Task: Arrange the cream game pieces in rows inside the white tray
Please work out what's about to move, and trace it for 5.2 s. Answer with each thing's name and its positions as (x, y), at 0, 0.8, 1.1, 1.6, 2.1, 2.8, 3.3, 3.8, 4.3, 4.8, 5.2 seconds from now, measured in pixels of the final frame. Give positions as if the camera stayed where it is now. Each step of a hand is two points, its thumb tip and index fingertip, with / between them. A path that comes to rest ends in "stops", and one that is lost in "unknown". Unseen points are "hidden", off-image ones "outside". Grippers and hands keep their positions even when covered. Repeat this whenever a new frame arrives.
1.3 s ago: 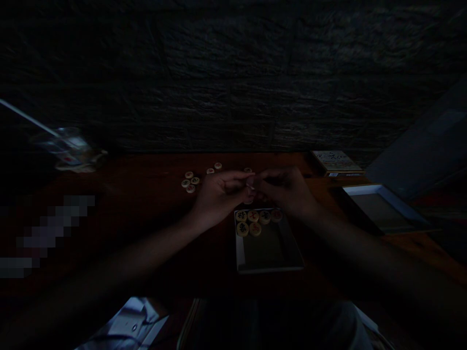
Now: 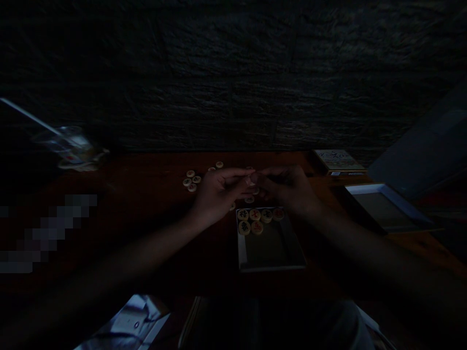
left hand: (256, 177)/(256, 172) (258, 180)/(255, 168) (253, 175)/(254, 170) (253, 175)/(256, 171) (253, 175)/(254, 167) (254, 181)/(257, 182) stops
right hand: (250, 178)/(248, 181) (254, 182)/(250, 166) (254, 185)/(250, 171) (253, 178)/(253, 174) (252, 185)/(250, 170) (250, 193)/(244, 174) stops

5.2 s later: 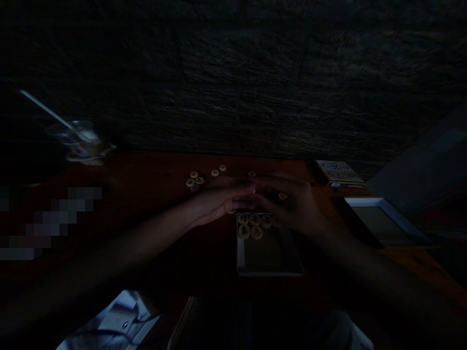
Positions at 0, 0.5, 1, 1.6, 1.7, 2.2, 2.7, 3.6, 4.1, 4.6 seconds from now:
left hand: (256, 188)/(260, 187) (257, 188)/(260, 188) (257, 191)/(260, 186) (257, 189)/(260, 187) (256, 187)/(260, 188) (257, 188)/(259, 186) (257, 190)/(259, 186) (258, 191)/(260, 185) (255, 185)/(256, 174) (259, 190)/(258, 180)
right hand: (254, 198)/(246, 182) (253, 198)/(246, 183) (251, 200)/(247, 182) (253, 199)/(248, 183) (254, 199)/(248, 184) (253, 199)/(248, 183) (253, 199)/(248, 183) (254, 199)/(246, 183) (258, 189)/(250, 176) (253, 187)/(252, 185)

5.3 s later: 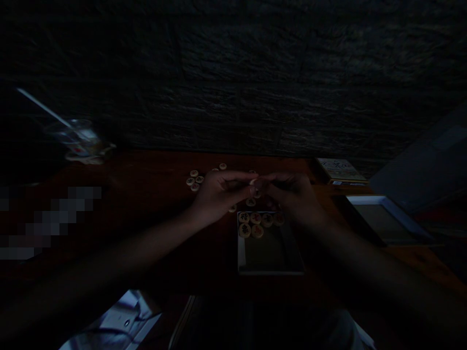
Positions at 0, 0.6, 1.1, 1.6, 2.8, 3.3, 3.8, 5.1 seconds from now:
cream round game piece: (255, 183) (256, 186) (255, 184) (255, 184) (256, 183) (255, 178) (253, 181) (268, 193)
left hand: (261, 191)/(259, 177) (261, 194)/(261, 180) (259, 188)/(260, 176) (261, 195)/(261, 176) (260, 193)/(259, 177) (255, 184)/(256, 171) (251, 180)/(251, 172) (249, 176)/(252, 176)
right hand: (254, 185)/(252, 184) (253, 190)/(252, 184) (253, 189)/(252, 184) (253, 186)/(252, 183) (254, 184)/(253, 185) (255, 183)/(251, 181) (255, 190)/(252, 177) (277, 206)/(266, 200)

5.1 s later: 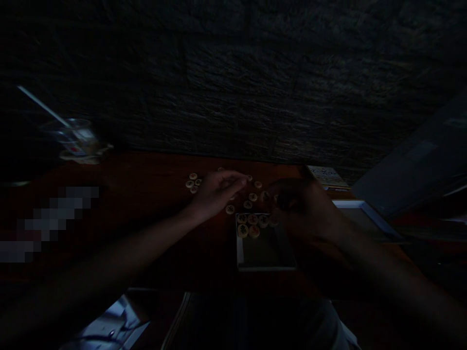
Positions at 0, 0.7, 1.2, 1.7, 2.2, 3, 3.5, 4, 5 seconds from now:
cream round game piece: (265, 196) hidden hidden (266, 233) stops
left hand: (249, 181)/(251, 180) (255, 197)/(257, 200) (255, 197)/(257, 201) (252, 192)/(254, 195) (241, 184)/(246, 186) (254, 196)/(252, 188) (255, 195)/(254, 184) (254, 196)/(254, 185) (256, 200)/(256, 186)
right hand: (273, 209)/(263, 203) (279, 245)/(261, 244) (275, 242)/(259, 238) (280, 207)/(273, 206) (255, 197)/(251, 204) (252, 191)/(250, 191) (251, 193)/(247, 190) (251, 191)/(248, 191) (250, 195)/(250, 192)

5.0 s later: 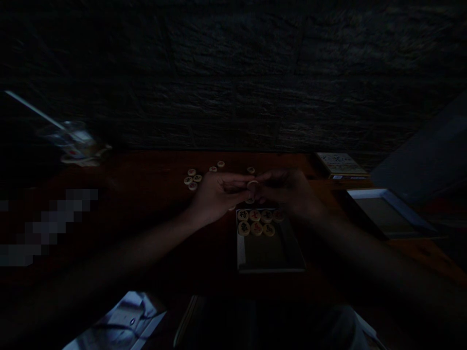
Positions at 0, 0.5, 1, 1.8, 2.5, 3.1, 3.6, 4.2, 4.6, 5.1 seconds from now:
left hand: (257, 194)/(256, 178) (255, 186)/(255, 176) (255, 184)/(255, 178) (256, 187)/(255, 174) (252, 179)/(253, 172) (253, 180)/(250, 174) (254, 178)/(257, 184) (255, 184)/(257, 183) stops
right hand: (249, 189)/(250, 185) (250, 191)/(251, 183) (249, 185)/(249, 185) (251, 191)/(249, 177) (254, 177)/(249, 182) (249, 191)/(248, 177) (252, 191)/(247, 171) (251, 195)/(243, 176) stops

